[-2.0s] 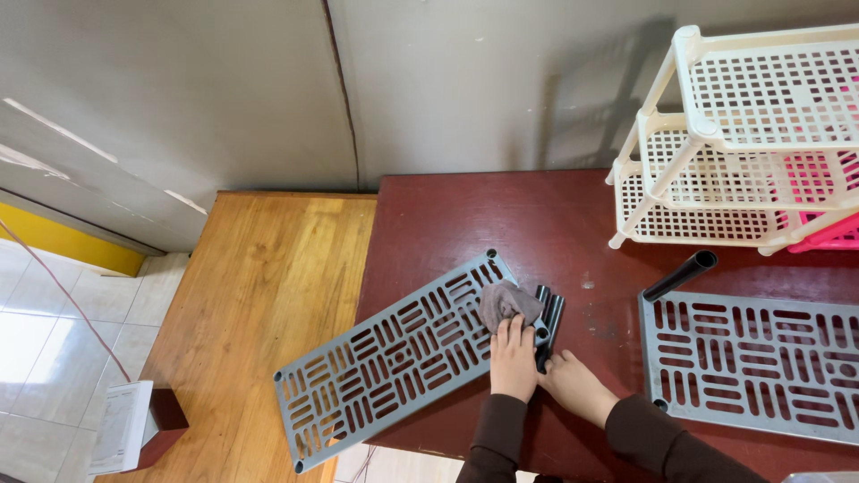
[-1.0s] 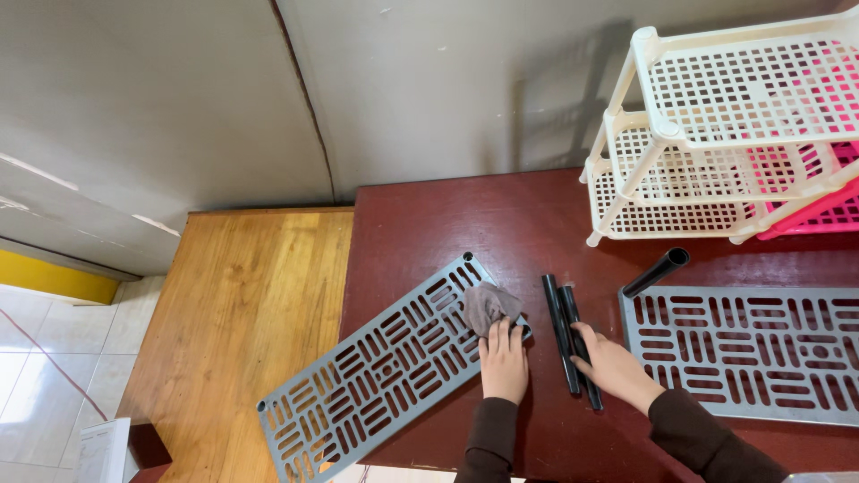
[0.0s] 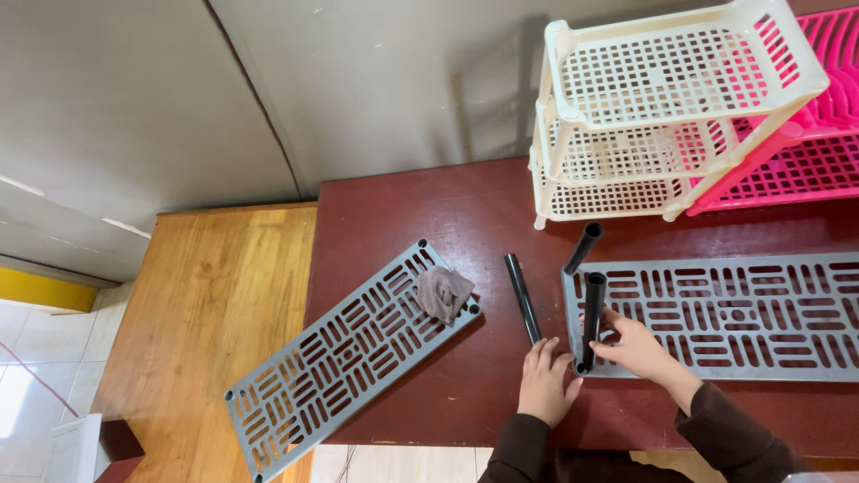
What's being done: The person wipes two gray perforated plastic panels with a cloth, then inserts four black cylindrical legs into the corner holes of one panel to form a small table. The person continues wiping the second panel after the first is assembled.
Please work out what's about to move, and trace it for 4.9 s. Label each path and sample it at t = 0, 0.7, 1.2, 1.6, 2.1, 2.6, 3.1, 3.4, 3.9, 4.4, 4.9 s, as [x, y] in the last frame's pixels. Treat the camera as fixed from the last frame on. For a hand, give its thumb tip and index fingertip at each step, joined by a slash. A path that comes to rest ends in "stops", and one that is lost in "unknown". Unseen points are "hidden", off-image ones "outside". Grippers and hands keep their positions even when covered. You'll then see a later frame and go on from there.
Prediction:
black cylindrical leg: [591, 321] [610, 369] [616, 376] [615, 375] [608, 373] stops
black cylindrical leg: [523, 302] [523, 302] [523, 302] [523, 302] [517, 310] [552, 299] [580, 323] [620, 309] [727, 312] outside outside
left hand: [578, 380]/[570, 355] [582, 380]/[577, 361] [583, 378]/[578, 362] [573, 372]/[575, 358] [540, 359]/[519, 330] [545, 356]/[538, 330] [538, 358]/[538, 337] [548, 362]/[544, 348] [623, 398]/[601, 396] [714, 398]/[717, 366] [718, 390]/[719, 352]
right hand: [591, 345]/[584, 317] [595, 377]/[583, 361] [593, 381]/[592, 369] [593, 383]/[596, 364] [625, 364]/[599, 343] [588, 316]/[582, 297] [575, 331]/[564, 307] [616, 305]/[610, 304] [730, 320]/[732, 303] outside outside

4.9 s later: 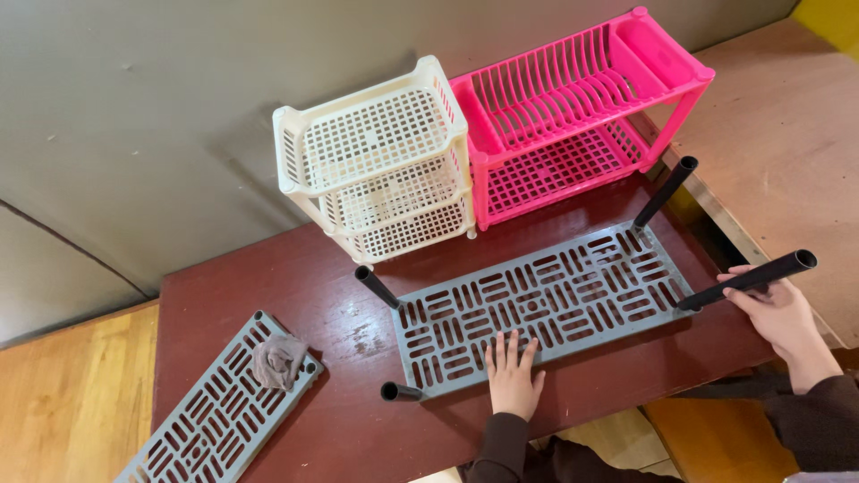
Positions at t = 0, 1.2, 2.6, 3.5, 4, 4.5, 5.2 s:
gray perforated plastic panel: [199, 445] [199, 445] [199, 445] [199, 445] [199, 445] [214, 444] [260, 424]
gray perforated panel with black legs: [533, 306] [537, 302] [557, 261] stops
gray cloth: [279, 361] [279, 361] [279, 361] [279, 361] [279, 361] [279, 361] [347, 356]
black cylindrical leg: [400, 392] [400, 392] [438, 335] [462, 328] stops
black cylindrical leg: [746, 280] [736, 282] [754, 226] [706, 258] hidden hidden hidden
left hand: [540, 371]/[532, 338] [541, 362]/[539, 336] [570, 320]/[561, 294] [507, 359]/[504, 356] [343, 377]/[328, 368] [329, 393]/[314, 368] [379, 401]/[369, 376]
right hand: [728, 290]/[729, 272] [714, 291]/[731, 288] [730, 237]/[743, 240] [530, 321]/[527, 314] [432, 381]/[428, 377] [404, 379]/[394, 368] [400, 388]/[371, 359]

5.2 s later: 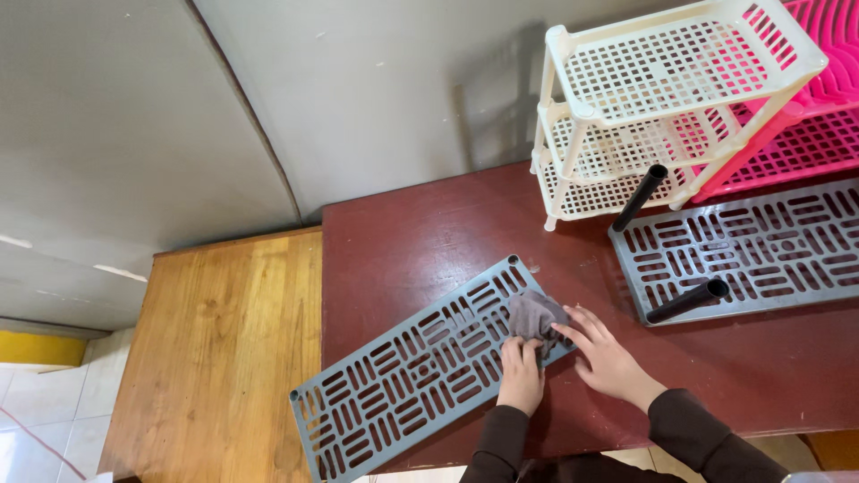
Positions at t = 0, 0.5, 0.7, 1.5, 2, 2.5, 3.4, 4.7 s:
gray perforated plastic panel: [424, 369] [425, 373] [427, 374] [434, 375] [454, 346] [461, 338] stops
gray cloth: [536, 317] [536, 322] [538, 325] [539, 322] [568, 326] [519, 329] [439, 300] [446, 318]
left hand: [541, 370]/[538, 342] [539, 372]/[525, 342] [487, 360]/[471, 340] [339, 382]/[304, 385] [358, 340]/[325, 325] [416, 331]/[383, 301] [446, 319]/[437, 299] [447, 339]/[438, 321]
right hand: [581, 361]/[555, 325] [558, 356]/[553, 316] [540, 343]/[558, 302] [540, 328]/[566, 303] [573, 323]/[604, 310] [526, 333]/[539, 321] [479, 325]/[458, 318] [465, 347]/[472, 317]

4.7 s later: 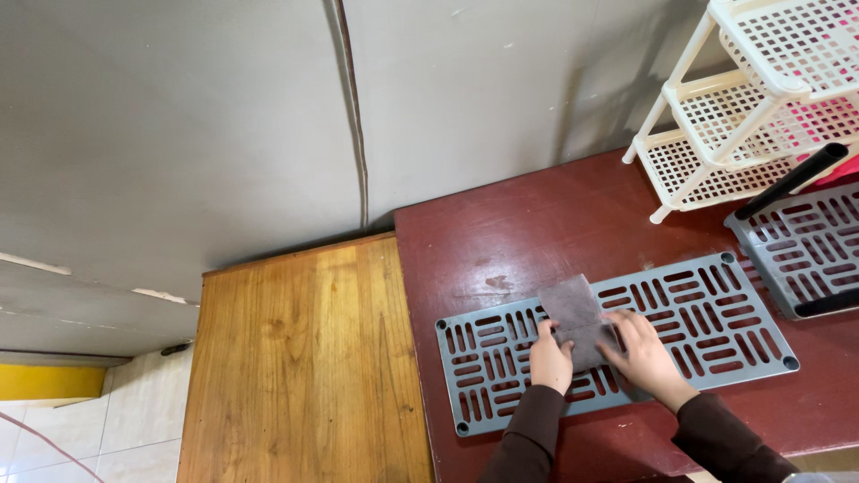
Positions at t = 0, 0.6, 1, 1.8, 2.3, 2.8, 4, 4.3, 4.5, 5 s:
gray cloth: [577, 319] [579, 333] [573, 330] [597, 293] [568, 297] [668, 272] [648, 295] [737, 286] [639, 313] [760, 300]
left hand: [570, 342]/[555, 324] [577, 341]/[559, 325] [568, 342]/[551, 321] [567, 370]/[530, 328] [573, 370]/[537, 327] [583, 381]/[551, 334] [583, 411]/[556, 348] [586, 408]/[560, 344] [607, 407]/[556, 346] [608, 403]/[555, 344]
right hand: [600, 350]/[604, 316] [594, 334]/[582, 310] [588, 342]/[581, 311] [610, 307]/[597, 277] [574, 323]/[561, 293] [655, 286]/[664, 258] [670, 321]/[645, 293] [723, 307]/[730, 279] [636, 340]/[633, 308] [751, 329]/[749, 295]

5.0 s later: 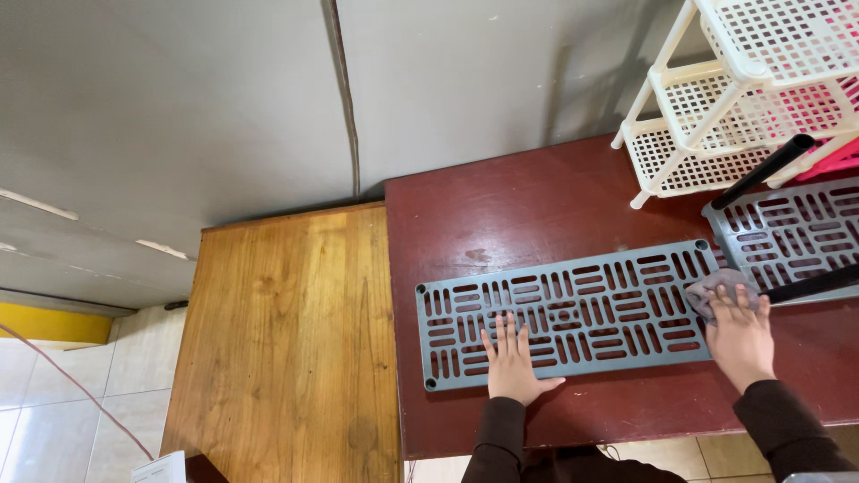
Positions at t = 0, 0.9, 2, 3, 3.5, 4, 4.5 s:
gray cloth: [719, 294] [632, 333] [633, 347] [654, 343] [668, 325] [669, 316] [627, 319]
left hand: [562, 380]/[519, 322] [561, 381]/[520, 323] [542, 383]/[512, 330] [546, 383]/[517, 331] stops
right hand: [708, 321]/[711, 288] [624, 362]/[623, 334] [647, 380]/[626, 348] [645, 363]/[648, 335] [655, 339]/[666, 312] [658, 338]/[659, 314] [630, 346]/[620, 321]

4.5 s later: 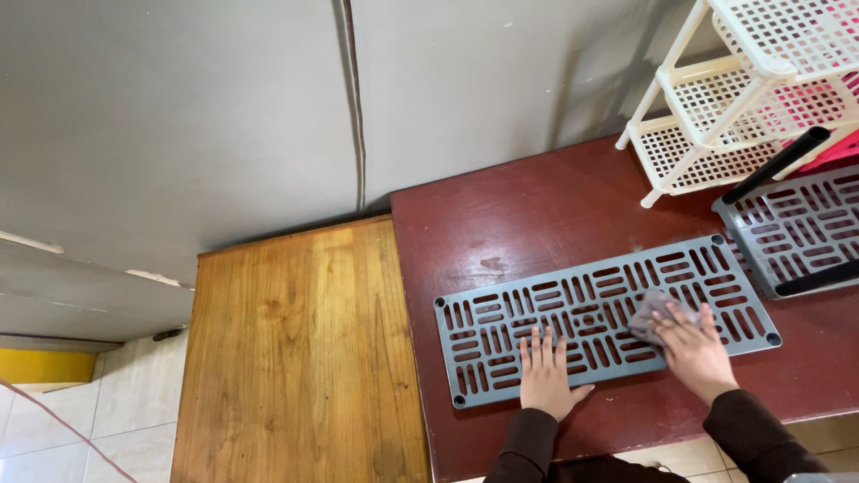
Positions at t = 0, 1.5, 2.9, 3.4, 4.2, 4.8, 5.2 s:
gray cloth: [660, 317] [756, 334] [717, 285] [714, 279] [712, 261] [695, 246] [735, 232]
right hand: [666, 344]/[654, 319] [746, 360]/[741, 332] [715, 305]/[710, 282] [725, 309]/[710, 284] [703, 273]/[708, 257] [683, 262]/[685, 235] [725, 253]/[726, 227]

